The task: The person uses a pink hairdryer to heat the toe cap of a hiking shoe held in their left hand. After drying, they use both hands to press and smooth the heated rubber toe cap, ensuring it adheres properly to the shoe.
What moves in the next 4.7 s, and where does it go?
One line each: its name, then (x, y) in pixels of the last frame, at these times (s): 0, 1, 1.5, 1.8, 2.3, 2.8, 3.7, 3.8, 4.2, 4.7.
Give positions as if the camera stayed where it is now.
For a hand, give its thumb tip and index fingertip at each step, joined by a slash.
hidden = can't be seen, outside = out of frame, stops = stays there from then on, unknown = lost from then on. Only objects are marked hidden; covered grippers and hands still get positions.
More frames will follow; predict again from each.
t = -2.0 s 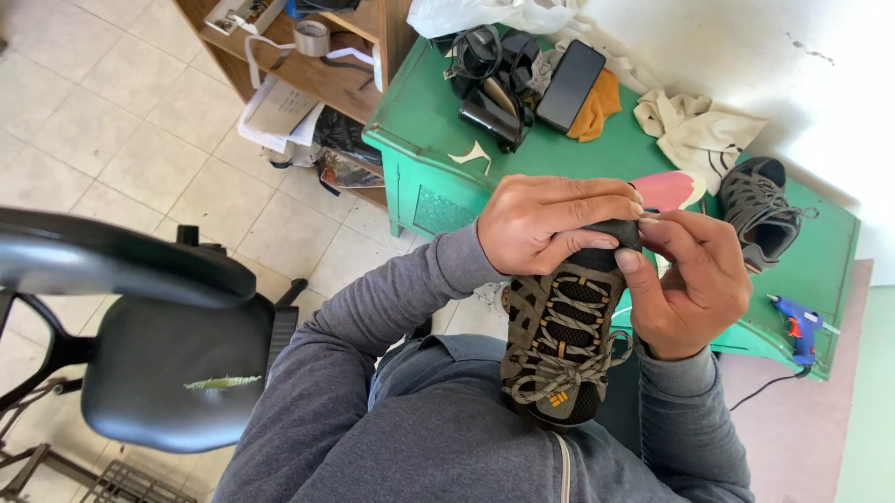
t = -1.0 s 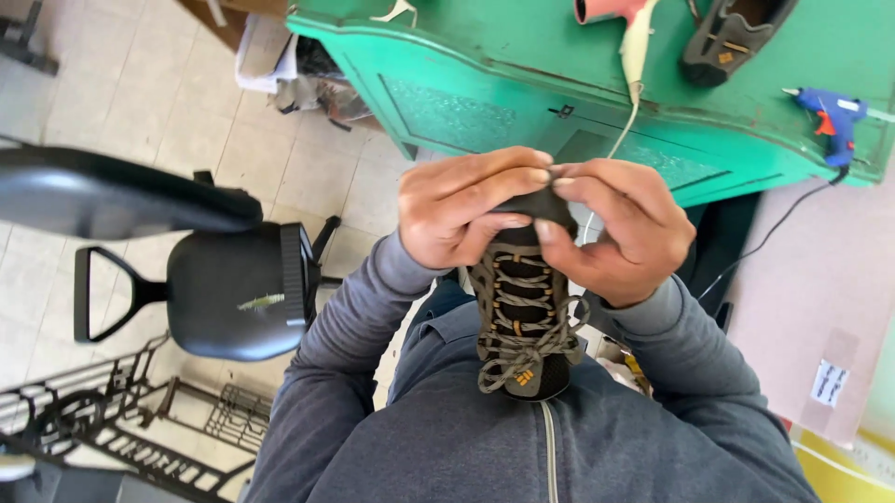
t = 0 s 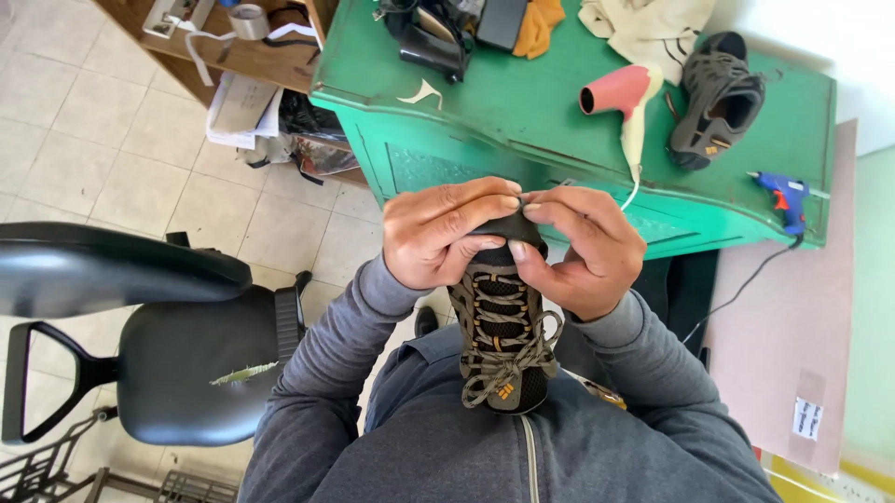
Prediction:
grey hiking shoe with black toe cap: (503, 306) (494, 310) (485, 303) (482, 300) stops
left hand: (506, 236)/(516, 202) (508, 238)/(518, 208) (500, 230)/(509, 199) (498, 226)/(507, 195) (494, 224)/(504, 191) (495, 224)/(504, 192) (483, 224)/(496, 195) stops
right hand: (513, 239)/(531, 212) (521, 244)/(545, 217) (513, 239)/(538, 210) (513, 234)/(538, 205) (513, 230)/(537, 200) (511, 232)/(532, 202) (497, 229)/(514, 204) (498, 231)/(513, 205) stops

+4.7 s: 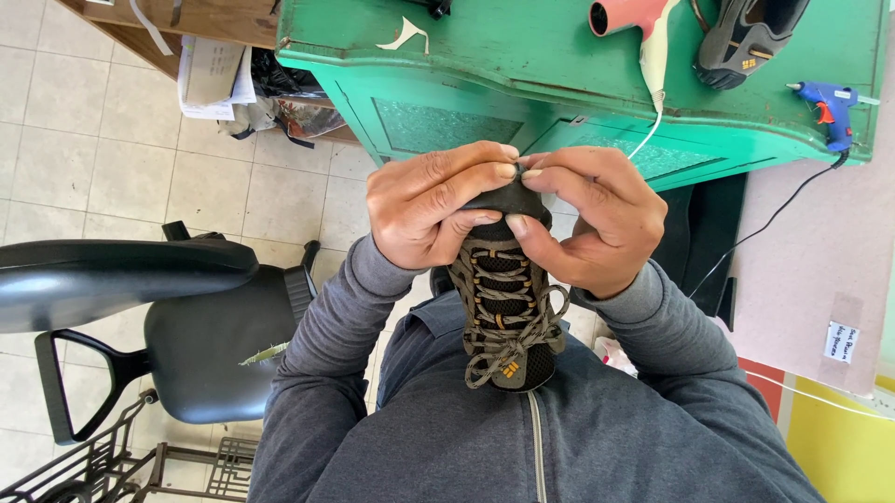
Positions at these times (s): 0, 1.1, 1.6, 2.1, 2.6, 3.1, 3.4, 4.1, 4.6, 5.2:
grey hiking shoe with black toe cap: (505, 285) (513, 289) (523, 286) (527, 286) (528, 291) (529, 292) (531, 293) (531, 294) (535, 301) (541, 296)
left hand: (500, 211)/(511, 174) (492, 217)/(505, 181) (494, 216)/(502, 181) (497, 216)/(502, 178) (467, 224)/(472, 187) (467, 225)/(469, 188) (463, 226)/(465, 182) (451, 233)/(455, 195) (467, 233)/(471, 195) (456, 237)/(465, 200)
right hand: (516, 212)/(531, 178) (515, 216)/(527, 186) (515, 214)/(523, 190) (516, 209)/(524, 187) (490, 229)/(511, 182) (491, 221)/(507, 186) (491, 221)/(500, 188) (489, 249)/(503, 198) (501, 238)/(511, 203) (502, 254)/(531, 201)

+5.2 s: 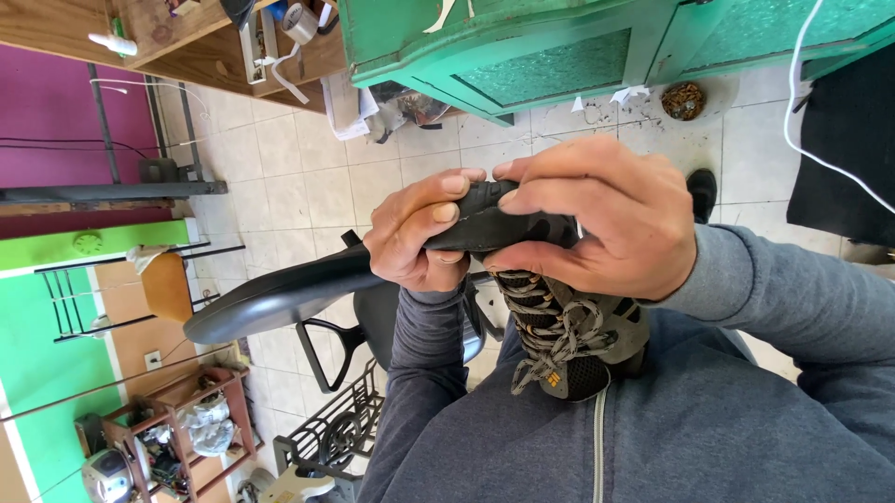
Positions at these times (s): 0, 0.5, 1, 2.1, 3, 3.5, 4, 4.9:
grey hiking shoe with black toe cap: (548, 299) (553, 286) (551, 270) (560, 269) (566, 270) (563, 263) (539, 263) (623, 212)
left hand: (440, 253)/(451, 209) (473, 223)/(488, 174) (487, 201)/(499, 151) (535, 180)/(534, 135) (588, 169)/(529, 75) (571, 155)/(547, 87) (542, 165)/(519, 100) (583, 120)/(587, 41)
right hand: (490, 261)/(511, 197) (508, 225)/(507, 179) (521, 197)/(524, 153) (552, 189)/(561, 145) (600, 175)/(632, 127) (590, 162)/(620, 122) (557, 169)/(579, 129) (618, 120)/(615, 79)

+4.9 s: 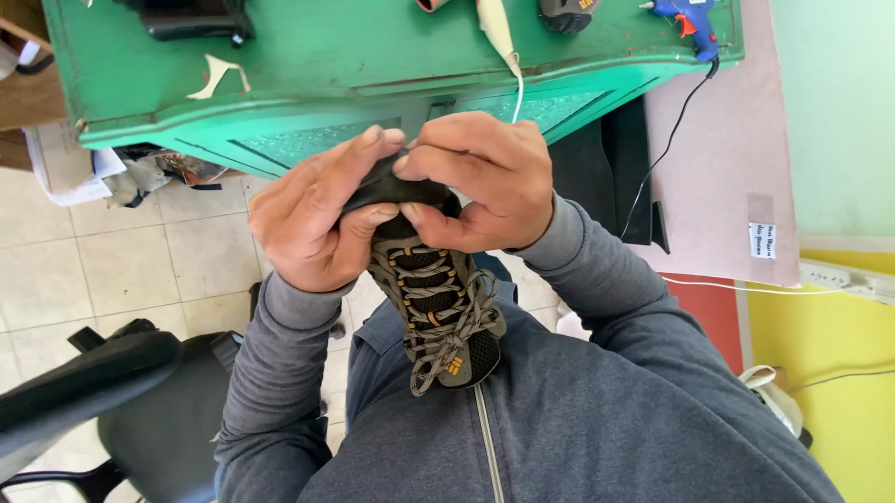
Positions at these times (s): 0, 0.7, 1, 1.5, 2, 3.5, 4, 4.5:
grey hiking shoe with black toe cap: (427, 277) (647, 131) (694, 108) (708, 90) (706, 84) (650, 97) (658, 97) (660, 108)
left hand: (382, 201)/(375, 136) (597, 47)/outside (656, 32)/outside (665, 18)/outside (634, 32)/outside (614, 3)/outside (631, 11)/outside (621, 30)/outside
right hand: (411, 200)/(402, 166) (623, 45)/(609, 15) (666, 26)/(652, 7) (659, 20)/outside outside (613, 3)/outside (616, 19)/outside (624, 28)/(624, 10)

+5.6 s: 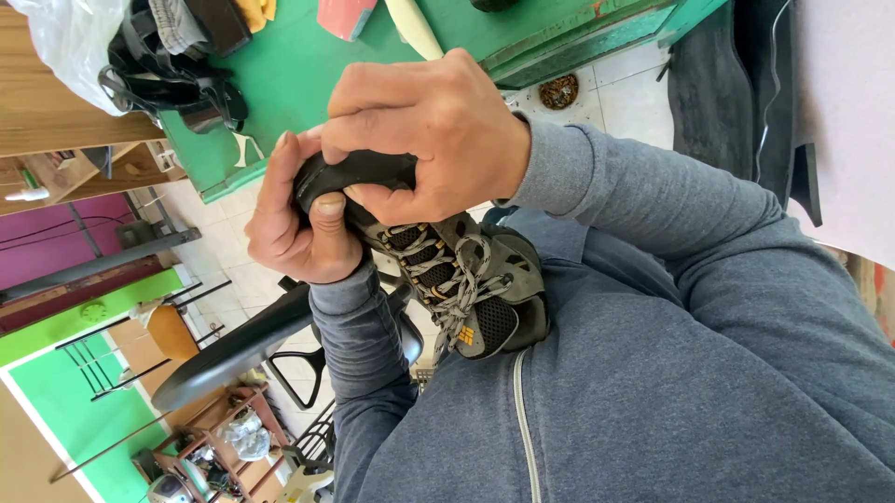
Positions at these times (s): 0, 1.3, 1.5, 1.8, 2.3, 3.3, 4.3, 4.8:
grey hiking shoe with black toe cap: (431, 256) (441, 252) (457, 241) (483, 227) (499, 223) (390, 321) (266, 435) (246, 440)
left hand: (329, 196)/(283, 143) (332, 188)/(293, 139) (340, 178)/(302, 129) (368, 152)/(324, 97) (390, 139)/(346, 90) (345, 244)/(288, 207) (213, 407)/(161, 397) (201, 412)/(154, 403)
right hand: (359, 173)/(329, 153) (363, 167)/(345, 142) (381, 149)/(355, 116) (419, 120)/(401, 83) (448, 118)/(431, 58) (372, 231)/(365, 198) (229, 385)/(224, 363) (219, 396)/(213, 376)

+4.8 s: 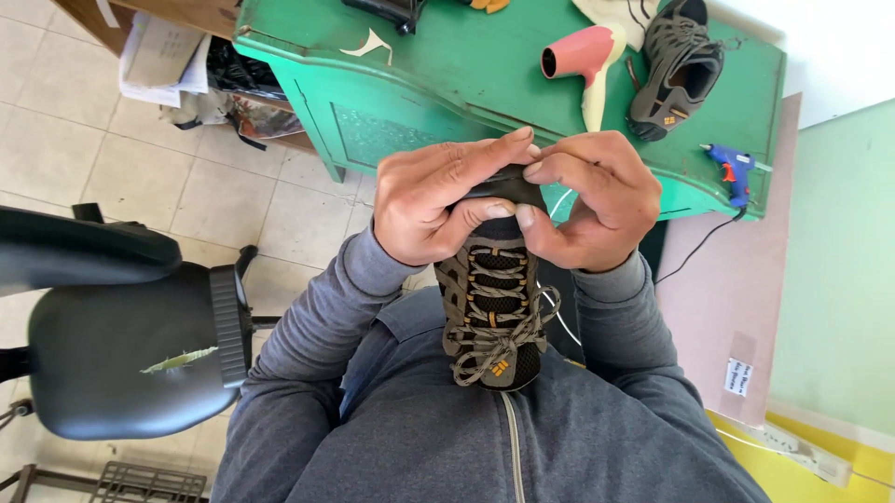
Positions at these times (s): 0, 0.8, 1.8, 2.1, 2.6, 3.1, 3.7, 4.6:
grey hiking shoe with black toe cap: (494, 279) (457, 261) stops
left hand: (512, 201)/(518, 142) (468, 173)/(470, 112) (485, 176)/(485, 116) (480, 176)/(476, 118) (475, 176)/(471, 118) (478, 176)/(475, 114) (477, 176)/(476, 117) (482, 173)/(469, 110)
right hand: (523, 200)/(534, 175) (483, 175)/(497, 148) (495, 180)/(510, 155) stops

